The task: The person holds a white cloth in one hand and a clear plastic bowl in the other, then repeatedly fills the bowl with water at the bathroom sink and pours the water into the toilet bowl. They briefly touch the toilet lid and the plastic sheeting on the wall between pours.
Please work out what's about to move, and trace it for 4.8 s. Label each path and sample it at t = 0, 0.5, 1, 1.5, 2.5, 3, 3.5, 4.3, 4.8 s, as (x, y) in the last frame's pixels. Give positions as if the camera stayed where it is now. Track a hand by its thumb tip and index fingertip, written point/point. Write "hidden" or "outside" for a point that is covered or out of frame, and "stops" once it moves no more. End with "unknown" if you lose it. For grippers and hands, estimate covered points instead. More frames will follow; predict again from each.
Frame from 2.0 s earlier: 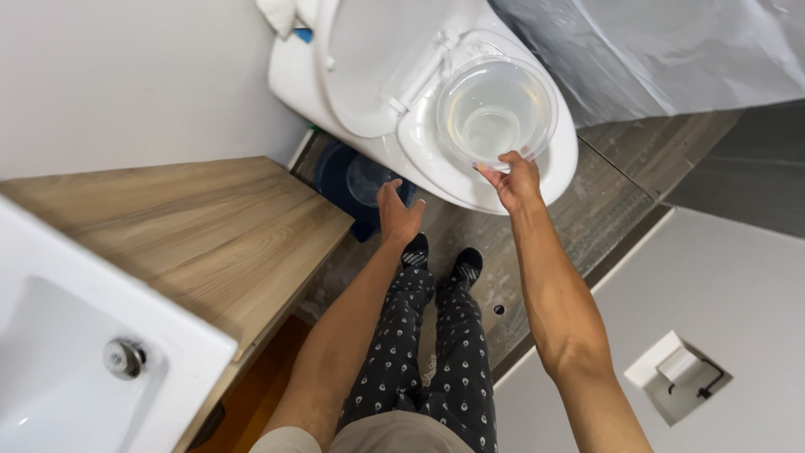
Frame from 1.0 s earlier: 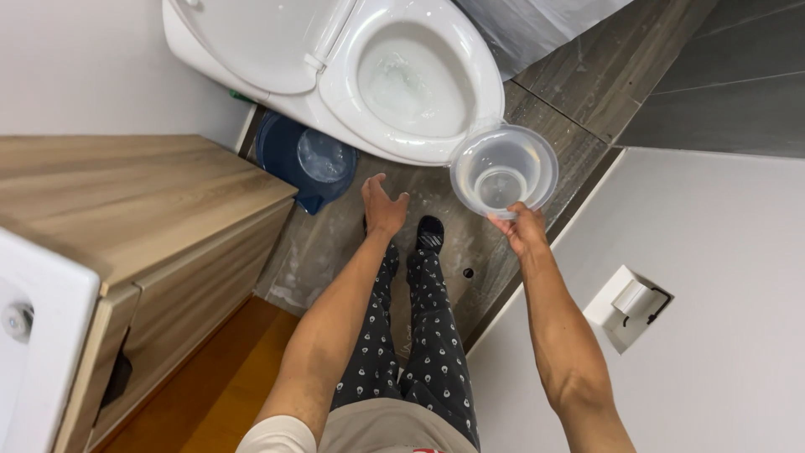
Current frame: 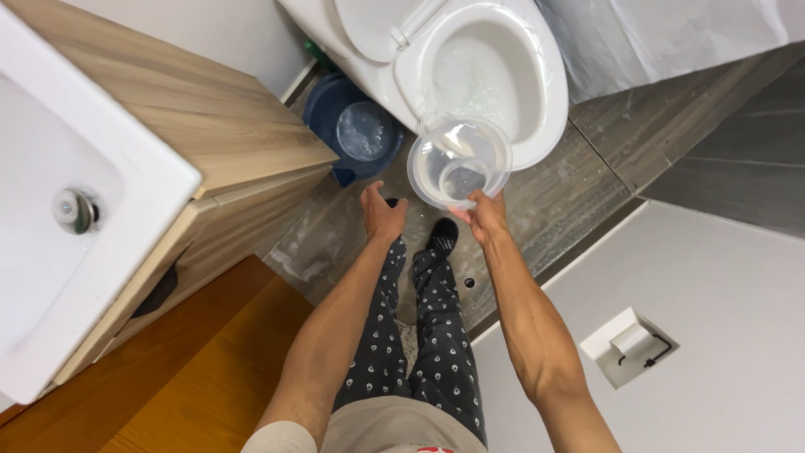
clear plastic bowl: (460, 162) (431, 77) (489, 75) (546, 179) (548, 204) (496, 62) outside outside outside
white toilet seat: (484, 78) (484, 78) (484, 78) (484, 78) (485, 64) outside outside outside outside
left hand: (405, 200)/(380, 182) (374, 162)/(349, 145) (404, 152)/(385, 132) (465, 194)/(466, 158) (474, 156)/(488, 102) outside outside outside outside
right hand: (470, 195)/(483, 172) (441, 111)/(453, 104) (487, 112)/(488, 118) (539, 207)/(542, 201) (542, 245)/(550, 234) (501, 125)/(525, 102) outside outside outside

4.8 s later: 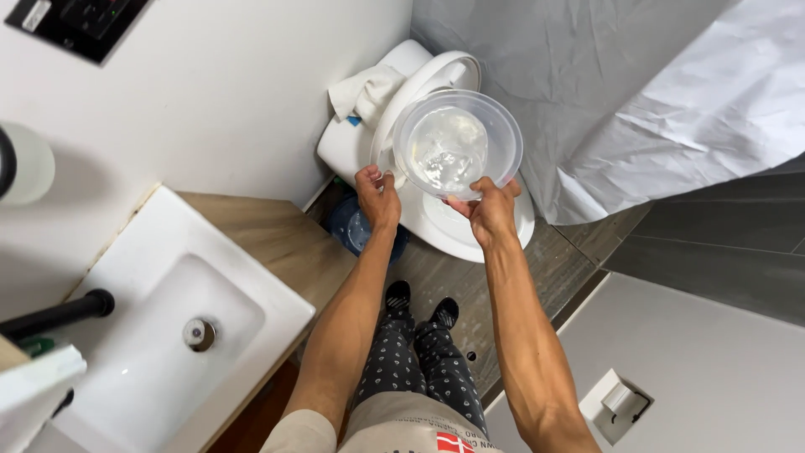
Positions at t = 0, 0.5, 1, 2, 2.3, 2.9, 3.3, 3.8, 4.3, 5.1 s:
clear plastic bowl: (458, 143) (498, 174) (568, 161) (612, 156) (603, 155) (586, 137) (585, 121) (600, 116) (618, 119) (595, 142)
left hand: (390, 173)/(376, 168) (396, 214)/(381, 210) (423, 217)/(408, 209) (452, 208)/(436, 199) (453, 208)/(437, 198) (445, 204)/(429, 195) (438, 198)/(422, 189) (440, 189)/(425, 180) (468, 177)/(453, 169) (489, 165)/(473, 155)
right hand: (474, 184)/(495, 175) (506, 216)/(523, 205) (566, 206)/(582, 201) (604, 202)/(612, 190) (596, 202)/(599, 189) (580, 187)/(591, 178) (577, 171)/(596, 171) (589, 165)/(605, 162) (609, 168)/(617, 158) (590, 187)/(603, 182)

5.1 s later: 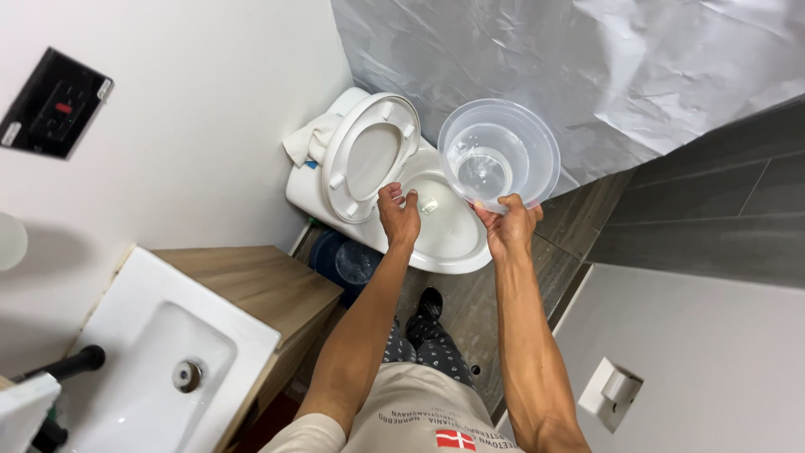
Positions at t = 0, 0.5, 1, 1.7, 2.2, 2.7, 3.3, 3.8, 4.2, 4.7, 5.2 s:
clear plastic bowl: (499, 155) (516, 150) (537, 150) (546, 152) (560, 148) (584, 132) (644, 103) (666, 89) (691, 69) outside outside
gray plastic sheeting with black printed back: (553, 69) (553, 69) (553, 69) (553, 69) (553, 69) (553, 69) (553, 69) outside outside hidden hidden
left hand: (413, 192)/(399, 186) (419, 181)/(405, 173) (426, 181)/(413, 172) (433, 177)/(420, 168) (438, 173)/(426, 162) (448, 156)/(435, 142) (550, 16)/outside outside outside unknown
right hand: (502, 198)/(519, 189) (513, 193)/(520, 180) (537, 187)/(527, 185) (542, 190)/(535, 187) (555, 190)/(555, 177) (578, 184)/(581, 167) (628, 173)/(618, 156) (648, 158)/(638, 136) (675, 141)/(671, 117) outside outside

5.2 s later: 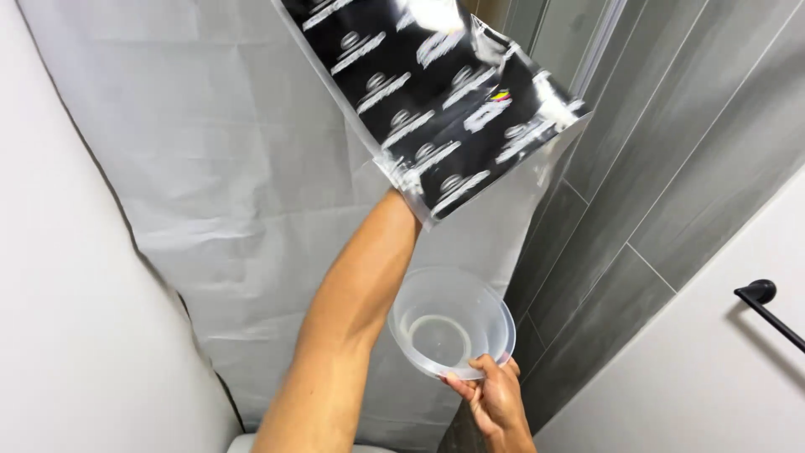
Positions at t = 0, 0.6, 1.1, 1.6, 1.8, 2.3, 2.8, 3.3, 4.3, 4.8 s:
clear plastic bowl: (452, 323) (446, 331) (441, 332) (452, 344) (457, 342) (467, 311) (470, 289) (465, 275) (467, 282) (462, 289)
gray plastic sheeting with black printed back: (289, 189) (296, 208) (293, 188) (291, 174) (293, 177) (295, 176) (289, 177) (285, 168) (289, 173) (292, 165)
left hand: (470, 112)/(501, 25) (500, 91)/(470, 47) (512, 26)/outside (499, 46)/outside (495, 54)/outside (489, 52)/outside (490, 58)/outside (491, 59)/outside (544, 16)/outside (556, 11)/outside
right hand: (476, 358)/(475, 352) (474, 365)/(480, 355) (468, 363)/(477, 351) (482, 366)/(483, 352) (490, 365)/(490, 350) (505, 346)/(495, 334) (514, 317)/(497, 320) (509, 303)/(492, 302) (503, 308)/(486, 310) (498, 313)/(479, 314)

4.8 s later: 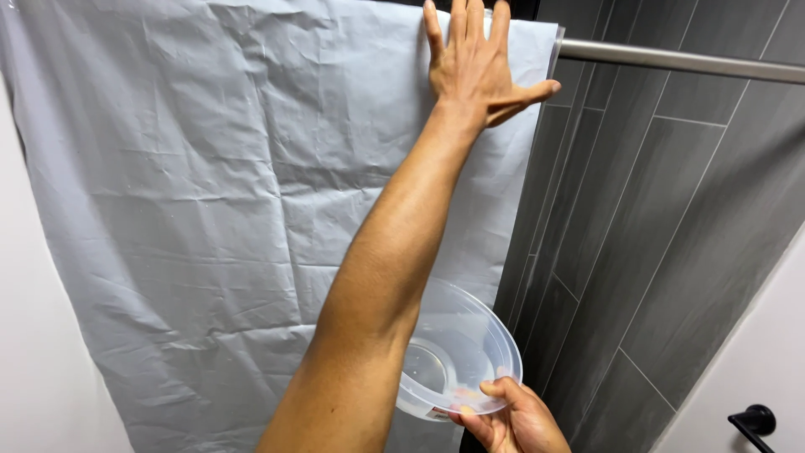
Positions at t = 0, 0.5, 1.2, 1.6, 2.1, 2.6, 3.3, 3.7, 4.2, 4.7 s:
clear plastic bowl: (453, 351) (433, 351) (422, 418) outside outside outside outside outside outside outside
gray plastic sheeting with black printed back: (283, 214) outside stops
left hand: (556, 84)/outside (535, 108)/(511, 12) (433, 210)/(458, 163) (405, 277)/(428, 245) (382, 333)/(395, 306) (355, 404)/(359, 372) outside outside outside outside
right hand: (492, 383)/(471, 380) (479, 387)/(464, 374) outside/(462, 441) outside outside outside outside outside outside outside

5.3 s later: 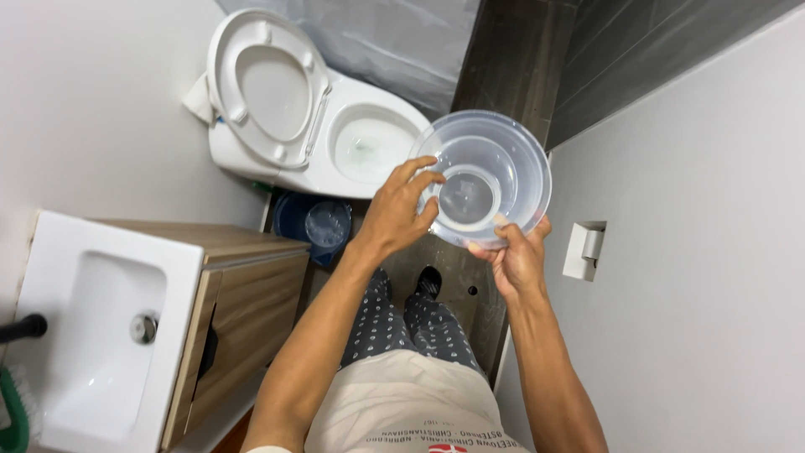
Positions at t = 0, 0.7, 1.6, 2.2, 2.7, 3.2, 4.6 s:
clear plastic bowl: (481, 179) (513, 193) (490, 250) (510, 273) (504, 286) (486, 264) (496, 222)
left hand: (432, 202)/(440, 183) (463, 208)/(441, 154) (444, 257)/(445, 215) (467, 286)/(475, 267) (473, 289)/(482, 277) (475, 262)/(468, 256) (483, 221)/(466, 220)
right hand: (501, 225)/(527, 205) (525, 243)/(549, 228) (495, 294)/(507, 274) (507, 308)/(520, 301) (500, 312)/(508, 306) (502, 269)/(498, 277) (528, 218)/(524, 225)

